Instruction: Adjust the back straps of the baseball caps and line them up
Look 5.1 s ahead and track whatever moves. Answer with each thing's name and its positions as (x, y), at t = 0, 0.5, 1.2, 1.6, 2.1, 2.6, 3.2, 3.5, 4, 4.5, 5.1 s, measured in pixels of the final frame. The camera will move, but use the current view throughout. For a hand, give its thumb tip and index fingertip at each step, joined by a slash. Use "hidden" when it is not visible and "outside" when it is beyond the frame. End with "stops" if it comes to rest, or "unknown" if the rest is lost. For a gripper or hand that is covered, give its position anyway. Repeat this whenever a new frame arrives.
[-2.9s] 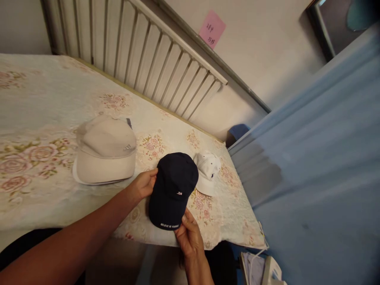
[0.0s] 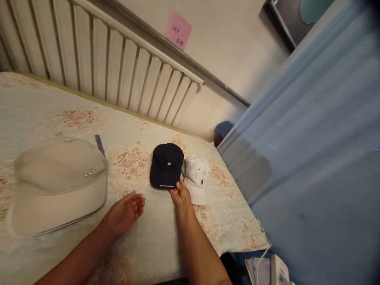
navy baseball cap: (167, 165) (167, 171) (167, 174) stops
left hand: (137, 194)/(140, 196) (140, 198)/(142, 198) (147, 203)/(146, 202) (154, 203)/(154, 202) (165, 197)/(166, 199) (164, 197)/(166, 198) (163, 199)/(164, 201) (165, 204)/(166, 205) (113, 222)/(114, 220) (68, 230)/(69, 223) (60, 218)/(59, 212)
right hand: (176, 182)/(177, 175) (178, 189)/(180, 183) (183, 201)/(183, 197) (179, 213)/(175, 213) (182, 212)/(178, 214) (181, 213)/(176, 215) (179, 215)/(175, 218) stops

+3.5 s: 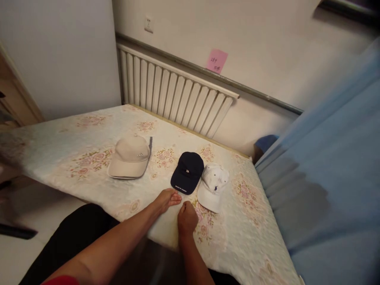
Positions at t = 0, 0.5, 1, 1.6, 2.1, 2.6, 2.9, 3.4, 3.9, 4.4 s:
beige baseball cap: (130, 157) (130, 157) (130, 157) (129, 157) (130, 151) (140, 147) (152, 161) (170, 196) (164, 221) (161, 236)
left hand: (177, 191)/(177, 192) (143, 185)/(144, 185) (125, 180)/(126, 177) (124, 173)/(124, 170) (123, 165)/(123, 161) (125, 170)/(128, 162) (133, 187)/(137, 176) (141, 226)/(149, 206) (145, 204)/(154, 200) (146, 206)/(157, 202)
right hand: (186, 206)/(183, 208) (185, 206)/(183, 207) (185, 206)/(183, 207) (185, 206)/(183, 207) (185, 206)/(183, 207) (185, 206)/(182, 207) (184, 210)/(181, 210) (185, 208)/(186, 199) (185, 229)/(185, 217) (195, 225)/(189, 219)

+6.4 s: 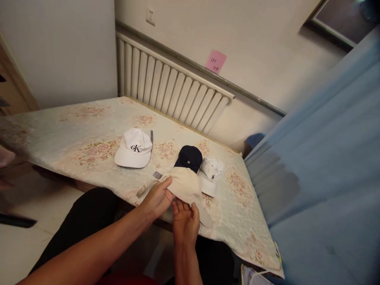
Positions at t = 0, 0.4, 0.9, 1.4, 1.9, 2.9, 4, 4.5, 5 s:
beige baseball cap: (185, 187) (184, 188) (185, 191) (189, 193) (190, 194) (192, 199) (185, 201) (187, 199) (188, 198)
left hand: (174, 177)/(179, 172) (182, 185)/(186, 179) (178, 181)/(180, 178) (183, 186)/(186, 185) (182, 193)/(176, 182) (180, 194)/(180, 186) (157, 211)/(169, 207) (173, 210)/(174, 205) (172, 179)/(176, 184)
right hand: (194, 202)/(188, 193) (190, 194)/(190, 183) (197, 193)/(196, 182) (189, 190)/(187, 182) (191, 188)/(190, 182) (185, 190)/(187, 186) (194, 186)/(198, 187) (196, 185)/(200, 188) (196, 184)/(201, 185)

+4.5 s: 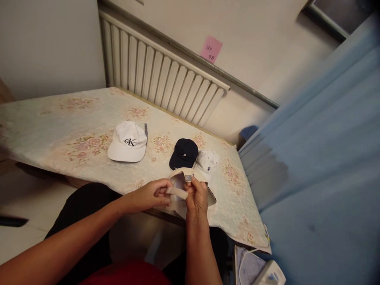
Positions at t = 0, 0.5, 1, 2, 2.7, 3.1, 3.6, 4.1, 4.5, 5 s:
left hand: (171, 201)/(172, 196) (169, 172)/(173, 176) (178, 181)/(172, 188) (178, 181)/(173, 188) (178, 181)/(174, 186) (178, 182)/(175, 187) stops
right hand: (192, 176)/(197, 179) (193, 176)/(198, 177) (192, 176)/(196, 177) (191, 178)/(194, 178) (190, 178)/(194, 179) (190, 178)/(194, 181) (188, 179)/(192, 178) (187, 179)/(191, 179) (186, 180)/(192, 186) (183, 183)/(187, 186)

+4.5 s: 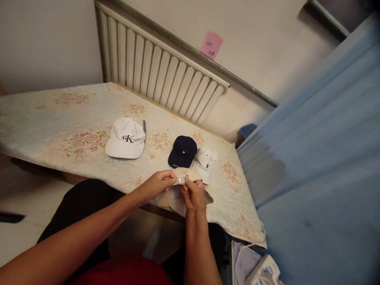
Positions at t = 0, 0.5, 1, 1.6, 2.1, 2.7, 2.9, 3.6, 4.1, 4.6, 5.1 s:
beige baseball cap: (182, 190) (182, 190) (181, 190) (181, 190) (180, 191) (181, 190) (181, 190) (179, 195) (181, 184) (177, 163) (180, 163)
left hand: (177, 180)/(175, 184) (176, 181)/(173, 185) (176, 182)/(173, 183) (175, 185)/(172, 186) (174, 184)/(172, 185) (173, 186)/(171, 182) (172, 186)/(169, 182) (172, 189)/(168, 188) (167, 211)/(169, 223) (150, 163)/(169, 160) (165, 161)/(175, 156)
right hand: (185, 177)/(190, 183) (182, 179)/(185, 183) (181, 179)/(185, 180) (181, 180)/(186, 181) (179, 181)/(184, 180) (177, 183)/(181, 179) (178, 183)/(182, 179) (176, 185)/(179, 181) (182, 180)/(187, 178) (187, 173)/(194, 168) (185, 175)/(190, 169)

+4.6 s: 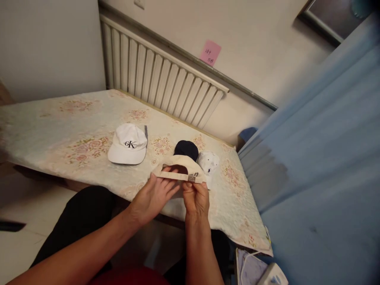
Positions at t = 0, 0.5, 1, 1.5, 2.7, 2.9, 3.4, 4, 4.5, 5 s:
left hand: (154, 169)/(172, 165) (168, 167)/(177, 161) (171, 167)/(180, 163) (173, 168)/(182, 165) (180, 187)/(181, 172) (183, 191)/(184, 176) (187, 194)/(183, 185) (187, 192)/(189, 188) (185, 192)/(187, 188) (184, 191)/(186, 188)
right hand: (190, 179)/(197, 173) (188, 180)/(193, 175) (193, 186)/(193, 184) (197, 187)/(198, 184) (192, 190)/(193, 186) (191, 190)/(191, 189) stops

